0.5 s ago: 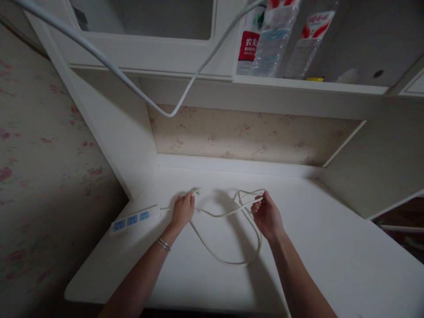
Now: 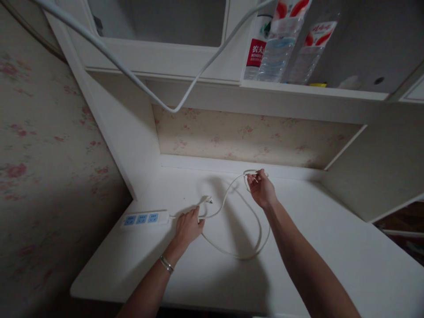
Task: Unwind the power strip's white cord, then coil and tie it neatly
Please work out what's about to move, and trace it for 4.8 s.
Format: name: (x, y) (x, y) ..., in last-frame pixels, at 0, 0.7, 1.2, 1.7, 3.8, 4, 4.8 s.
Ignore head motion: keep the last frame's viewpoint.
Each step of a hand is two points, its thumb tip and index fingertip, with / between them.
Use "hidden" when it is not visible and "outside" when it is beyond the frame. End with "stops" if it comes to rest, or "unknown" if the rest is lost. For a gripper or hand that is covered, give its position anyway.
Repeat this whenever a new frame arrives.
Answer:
left hand: (203, 219)/(200, 207) (199, 215)/(200, 212) (202, 216)/(199, 224) (196, 209)/(195, 214) (209, 191)/(211, 194) (214, 198)/(216, 197) (199, 224)/(203, 226)
right hand: (261, 167)/(258, 173) (198, 222)/(198, 221) (244, 194)/(246, 199) unknown

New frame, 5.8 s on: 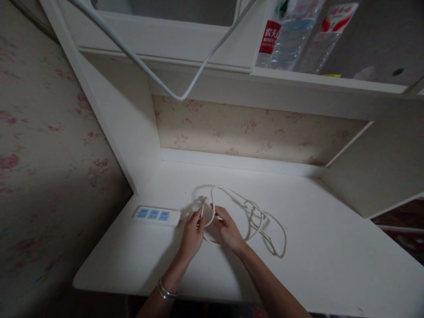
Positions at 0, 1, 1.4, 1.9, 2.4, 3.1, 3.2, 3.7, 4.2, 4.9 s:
white power strip with blue sockets and cord: (156, 215) (158, 212) (157, 213) (152, 212) (153, 214) (158, 223) (160, 224) stops
left hand: (204, 218)/(205, 208) (203, 224)/(206, 224) (212, 225)/(208, 233) (205, 216)/(202, 227) (206, 219)/(204, 226) (209, 209)/(211, 208) (210, 208)/(212, 208) (206, 206)/(215, 216) (208, 205)/(212, 209) (209, 207)/(213, 203)
right hand: (213, 219)/(208, 206) (205, 221)/(200, 219) (228, 208)/(228, 205) unknown

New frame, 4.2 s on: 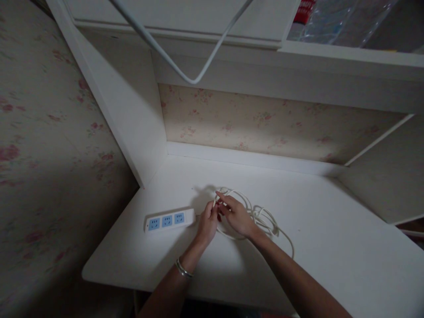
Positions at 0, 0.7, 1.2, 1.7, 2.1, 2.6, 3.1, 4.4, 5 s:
white power strip with blue sockets and cord: (169, 221) (169, 220) (167, 221) (161, 219) (159, 221) (165, 222) (169, 221) (174, 220) (175, 218)
left hand: (217, 204)/(221, 207) (218, 206)/(222, 201) (221, 208)/(223, 217) (217, 205)/(215, 213) (215, 207)/(213, 210) (216, 212)/(217, 211) (216, 215)/(220, 210) (220, 213)/(223, 210) (219, 210)/(218, 201)
right hand: (221, 204)/(216, 197) (226, 213)/(217, 200) (238, 205)/(240, 213) unknown

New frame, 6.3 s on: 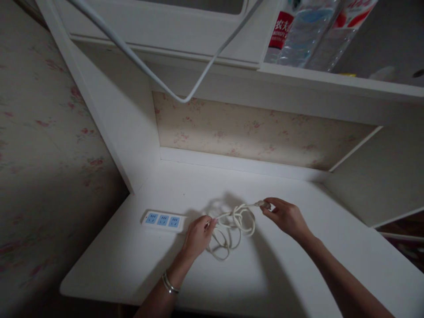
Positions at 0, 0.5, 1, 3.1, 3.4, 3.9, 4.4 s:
left hand: (214, 220)/(214, 226) (216, 221)/(214, 224) (217, 219)/(216, 218) (199, 222)/(205, 217) (199, 223)/(204, 222) (202, 216)/(201, 221) (201, 215)/(198, 202)
right hand: (264, 208)/(263, 205) (280, 228)/(276, 218) (232, 279)/(233, 273) (205, 224)/(205, 219) (204, 222)/(203, 223) (211, 215)/(205, 214) (212, 217)/(206, 209)

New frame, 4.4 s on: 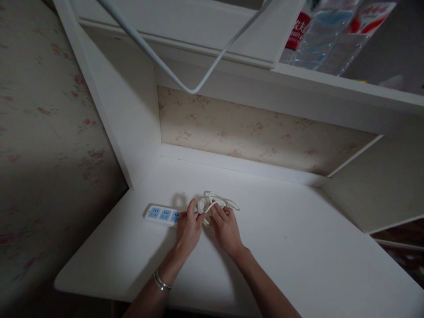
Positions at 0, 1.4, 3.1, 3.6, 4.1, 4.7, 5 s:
white power strip with blue sockets and cord: (166, 215) (169, 214) (177, 218) (172, 219) (162, 196) (171, 173) (174, 176)
left hand: (202, 214)/(199, 201) (207, 214)/(209, 213) (209, 234)/(215, 217) (169, 228)/(171, 213) (166, 200)/(156, 199) (173, 174)/(165, 172) (202, 197)/(196, 206)
right hand: (213, 217)/(207, 208) (218, 212)/(212, 208) (239, 230)/(237, 221) (223, 208)/(224, 202) unknown

